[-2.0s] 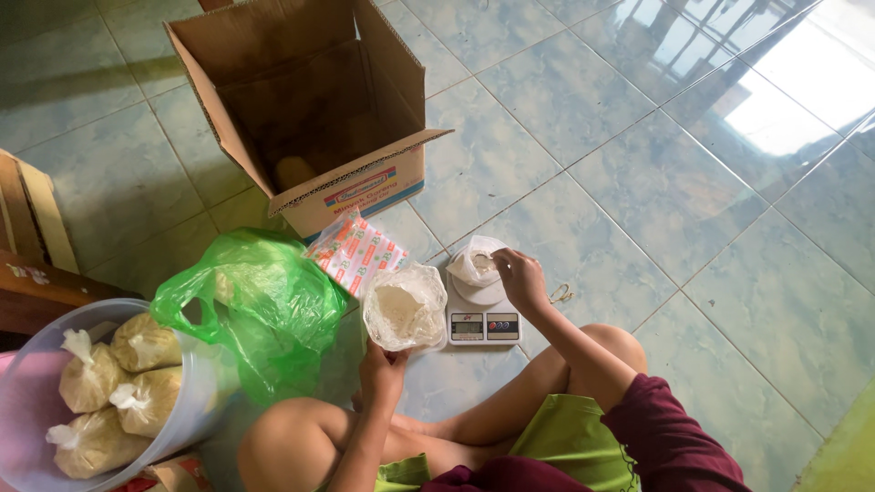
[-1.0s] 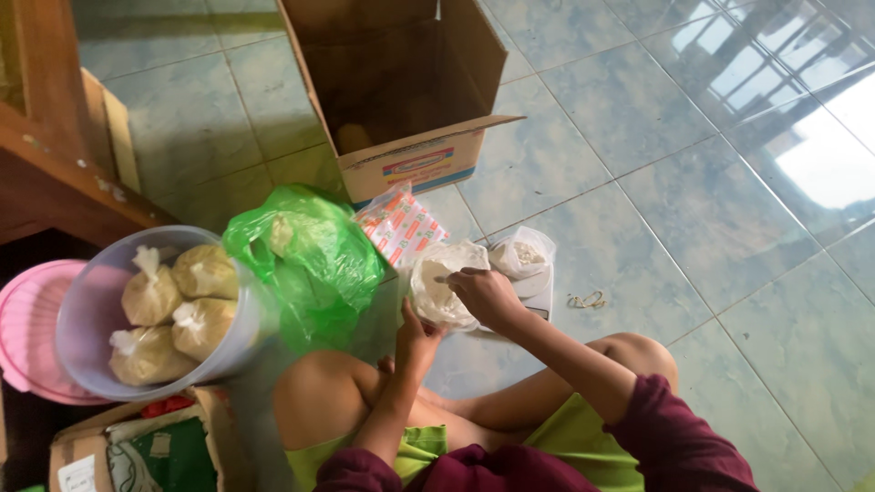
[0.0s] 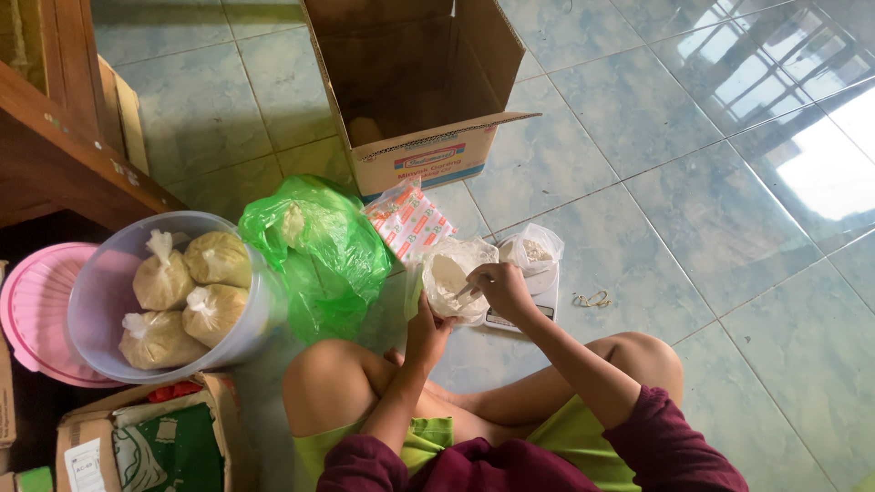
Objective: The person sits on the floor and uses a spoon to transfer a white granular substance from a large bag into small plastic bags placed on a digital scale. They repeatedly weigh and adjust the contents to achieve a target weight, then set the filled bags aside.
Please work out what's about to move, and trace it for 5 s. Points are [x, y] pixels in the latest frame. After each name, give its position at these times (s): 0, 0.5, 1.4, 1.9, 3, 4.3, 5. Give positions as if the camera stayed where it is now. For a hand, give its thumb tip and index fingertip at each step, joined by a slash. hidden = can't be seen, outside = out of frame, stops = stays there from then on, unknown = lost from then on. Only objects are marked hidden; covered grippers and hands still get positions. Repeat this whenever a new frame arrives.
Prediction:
metal spoon: [472, 286] [479, 275] [486, 266] [490, 263] [558, 246] [564, 249] [455, 267]
left hand: [455, 318]/[423, 288] [455, 317]/[423, 287] [437, 317]/[413, 290] stops
right hand: [478, 279]/[472, 280] [503, 263]/[494, 263] [517, 253]/[506, 254] [524, 250]/[512, 252] [579, 237]/[572, 236] [583, 244]/[576, 239] [467, 285]/[462, 278]

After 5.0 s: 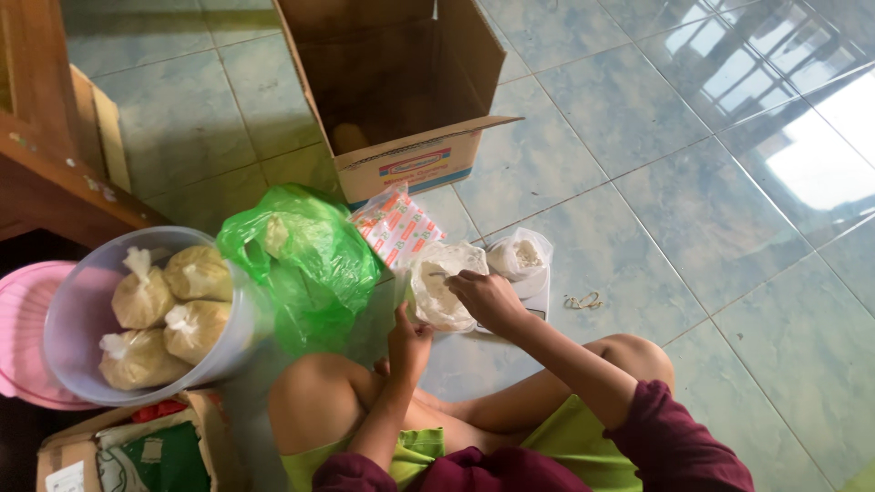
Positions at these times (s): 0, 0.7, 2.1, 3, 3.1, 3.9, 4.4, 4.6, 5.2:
metal spoon: [443, 275] [459, 294] [476, 276] [480, 275] [480, 275] [557, 249] [546, 248] [544, 242] [557, 241]
left hand: [428, 326]/[406, 303] [451, 328]/[407, 304] [442, 326]/[405, 297] [417, 320]/[404, 304] stops
right hand: [455, 293]/[450, 285] [466, 289]/[464, 292] [504, 266]/[494, 266] [514, 262]/[504, 263] [514, 262]/[505, 263] [598, 241]/[584, 241] [561, 241]/[554, 239] [549, 249]/[548, 247] [602, 244]/[590, 239]

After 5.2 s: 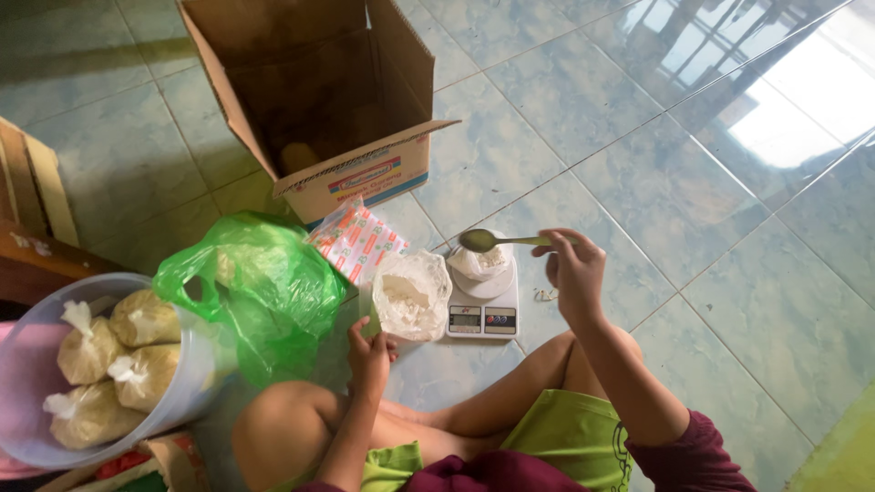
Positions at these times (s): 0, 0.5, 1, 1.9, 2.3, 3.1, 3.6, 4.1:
metal spoon: [511, 241] [408, 280] [418, 297] [435, 291] [439, 286] [418, 310] [433, 301] [439, 285]
left hand: [384, 332]/[370, 319] [394, 332]/[381, 320] [394, 330]/[381, 319] [392, 330]/[387, 326] [390, 328]/[386, 326] [399, 332]/[393, 326] stops
right hand: [556, 239]/[543, 235] [416, 298]/[413, 292] [419, 294]/[415, 293] [458, 278]/[448, 279] [463, 274]/[453, 274] [436, 300]/[427, 298] [461, 288]/[451, 288] [477, 272]/[466, 270]

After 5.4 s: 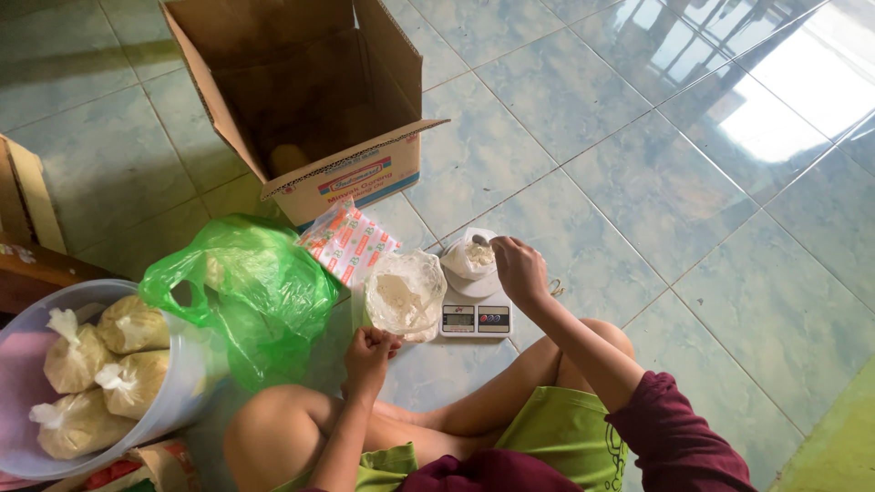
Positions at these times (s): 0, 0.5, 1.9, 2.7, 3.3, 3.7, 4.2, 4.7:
metal spoon: [487, 243] [498, 257] [514, 247] [501, 258] [496, 250] stops
small plastic bag of white powder: [472, 258] [472, 258] [476, 266] [481, 265] [489, 264] stops
left hand: [390, 335]/[382, 338] [446, 313]/[429, 326] [465, 241]/[459, 241] [474, 248]/[471, 246] [481, 244]/[469, 241] [472, 247]/[478, 248] [470, 246]/[487, 234] [470, 245]/[483, 235]
right hand: [496, 247]/[492, 246] [507, 250]/[503, 250] [504, 248]/[493, 258] [496, 265]/[493, 267] [502, 249]/[504, 238] [506, 247]/[506, 247] [497, 258]/[498, 258] [501, 246]/[499, 246]

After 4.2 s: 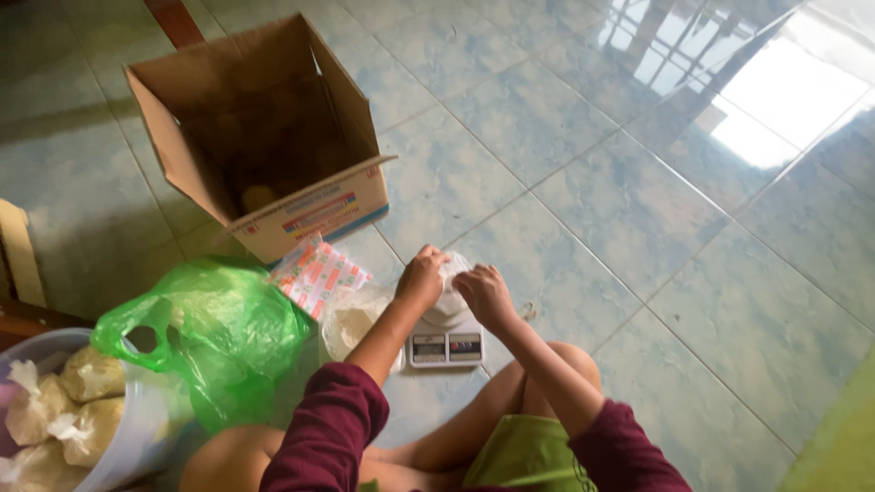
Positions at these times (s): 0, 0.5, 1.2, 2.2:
right hand: [457, 283]/[458, 283] [463, 271]/[461, 271] stops

